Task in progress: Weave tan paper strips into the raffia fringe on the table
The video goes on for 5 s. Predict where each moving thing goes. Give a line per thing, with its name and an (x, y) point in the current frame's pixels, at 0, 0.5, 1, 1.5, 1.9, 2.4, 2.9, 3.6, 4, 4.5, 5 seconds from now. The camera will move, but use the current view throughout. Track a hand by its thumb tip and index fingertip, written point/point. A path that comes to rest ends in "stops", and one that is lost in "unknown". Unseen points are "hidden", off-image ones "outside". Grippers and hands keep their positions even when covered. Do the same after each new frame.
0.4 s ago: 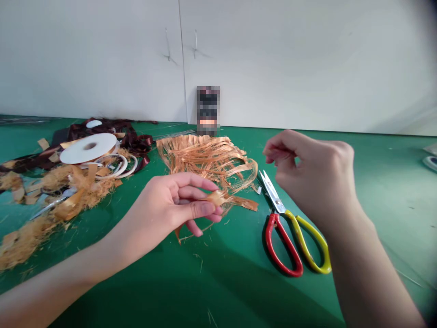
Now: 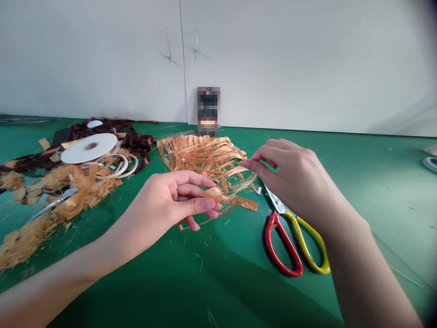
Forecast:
frayed tan ribbon strip: (214, 194) (217, 194) (218, 195) (220, 198) (208, 182) (216, 187) (217, 196) (218, 205) (217, 203) (217, 205) (218, 211)
left hand: (222, 198)/(216, 188) (216, 196)/(219, 203) (213, 189)/(216, 200) (217, 194)/(219, 204) (206, 185)/(209, 175) (217, 194)/(220, 181) (208, 194)/(211, 203) (217, 189)/(218, 199) (215, 190)/(216, 198) (217, 194)/(216, 201) (222, 202)/(222, 203)
right hand: (245, 160)/(253, 173) (285, 122)/(289, 178) (230, 198)/(240, 196) (290, 158)/(297, 199) (247, 206)/(236, 181) (219, 202)/(213, 205) (217, 192)/(219, 196) (218, 200)/(222, 201) (224, 191)/(225, 198) (240, 174)/(249, 150) (229, 198)/(222, 180)

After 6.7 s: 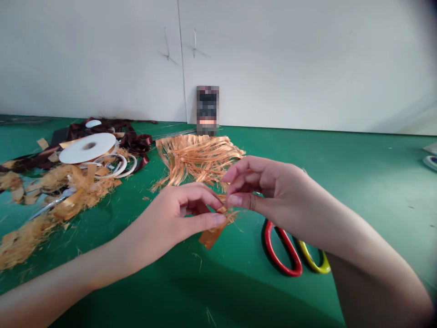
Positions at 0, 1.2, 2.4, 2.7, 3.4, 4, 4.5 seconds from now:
frayed tan ribbon strip: (220, 220) (228, 202) (230, 215) (231, 214) (232, 216) (231, 211) (229, 206)
left hand: (229, 214)/(223, 217) (205, 187)/(210, 192) (215, 203)/(218, 205) (212, 204)/(218, 205) (215, 204)/(219, 210) (211, 213)/(238, 211) (196, 231)/(226, 227)
right hand: (228, 191)/(230, 184) (227, 193)/(229, 166) (227, 199)/(218, 177) (227, 200)/(223, 169) (229, 202)/(221, 175) (227, 196)/(220, 173) (220, 185)/(220, 166)

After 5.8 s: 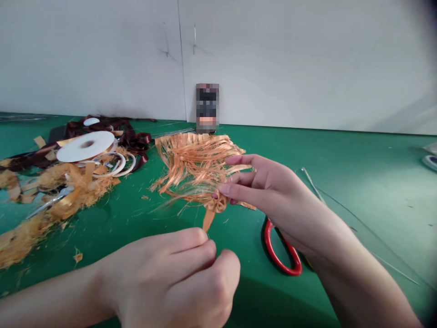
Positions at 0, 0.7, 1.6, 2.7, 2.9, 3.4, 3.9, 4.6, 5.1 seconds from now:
left hand: (219, 259)/(234, 274) (215, 209)/(209, 192) (213, 192)/(203, 185) (209, 197)/(208, 180) (212, 199)/(211, 179) (215, 203)/(217, 183) (212, 204)/(217, 183) (213, 199)/(212, 178) (216, 208)/(210, 173)
right hand: (219, 184)/(223, 164) (220, 183)/(216, 167) (212, 196)/(219, 170) (223, 183)/(224, 160) (221, 188)/(220, 164) (219, 199)/(214, 171) (223, 201)/(222, 170) (233, 167)/(241, 157) (217, 199)/(226, 166)

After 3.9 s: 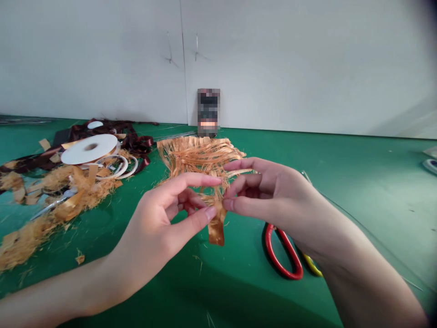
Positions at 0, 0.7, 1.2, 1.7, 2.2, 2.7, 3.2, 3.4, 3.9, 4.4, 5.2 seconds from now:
frayed tan ribbon strip: (217, 212) (215, 206) (215, 202) (217, 200) (213, 198) (210, 197) (209, 197) (212, 198) (222, 209) (223, 226) (207, 219)
left hand: (216, 206)/(220, 186) (216, 201)/(216, 180) (220, 210)/(214, 176) (223, 212)/(215, 172) (222, 208)/(212, 171) (218, 206)/(208, 166) (220, 207)/(204, 164) (225, 211)/(210, 167) (206, 183)/(212, 170) (221, 218)/(222, 214) (197, 210)/(191, 222)
right hand: (226, 203)/(225, 173) (236, 170)/(243, 161) (221, 201)/(229, 169) (231, 180)/(240, 158) (233, 180)/(243, 160) (239, 181)/(255, 158) (235, 171)/(246, 168) (216, 191)/(220, 177) (221, 202)/(216, 182) (218, 229)/(218, 218) (222, 223)/(227, 224)

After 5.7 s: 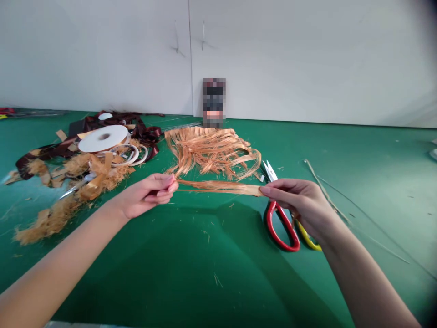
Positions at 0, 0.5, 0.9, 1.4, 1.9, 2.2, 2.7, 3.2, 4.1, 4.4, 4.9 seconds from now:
frayed tan ribbon strip: (222, 189) (238, 189) (235, 202) (226, 191) (240, 183) (238, 189) (238, 194) (238, 180) (240, 143) (226, 142) (227, 139)
left hand: (178, 178)/(166, 192) (195, 179)/(198, 173) (236, 197)/(232, 206) (208, 174)/(190, 193) (166, 156)/(159, 169) (218, 177)/(223, 172) (245, 184)/(235, 203) (207, 155)/(174, 192) (229, 130)/(219, 127) (227, 134)/(215, 127) (235, 148)/(222, 135)
right hand: (259, 189)/(262, 191) (259, 200)/(258, 204) (242, 204)/(246, 210) (258, 199)/(263, 202) (276, 186)/(278, 189) (263, 194)/(264, 195) (250, 201)/(262, 207) (262, 188)/(270, 191) (248, 143)/(250, 147) (230, 148)/(229, 155) (230, 137)/(229, 146)

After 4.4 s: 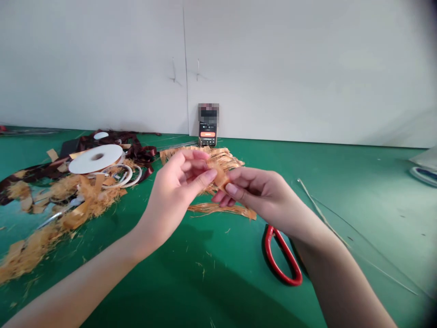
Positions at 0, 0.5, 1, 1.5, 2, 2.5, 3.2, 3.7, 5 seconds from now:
frayed tan ribbon strip: (220, 178) (220, 176) (225, 181) (224, 183) (226, 189) (229, 192) (229, 195) (230, 193) (226, 203)
left hand: (221, 171)/(209, 161) (229, 185)/(215, 170) (227, 186)/(214, 172) (221, 174)/(211, 164) (230, 189)/(215, 169) (231, 192)/(213, 171) (234, 192)/(217, 172) (227, 195)/(216, 174) (235, 195)/(234, 177)
right hand: (223, 185)/(223, 191) (223, 176)/(222, 182) (231, 169)/(227, 174) (228, 182)/(237, 170) (227, 184)/(235, 170) (233, 185)/(242, 160) (232, 193)/(238, 162) (239, 181)/(245, 156) (240, 183)/(239, 187)

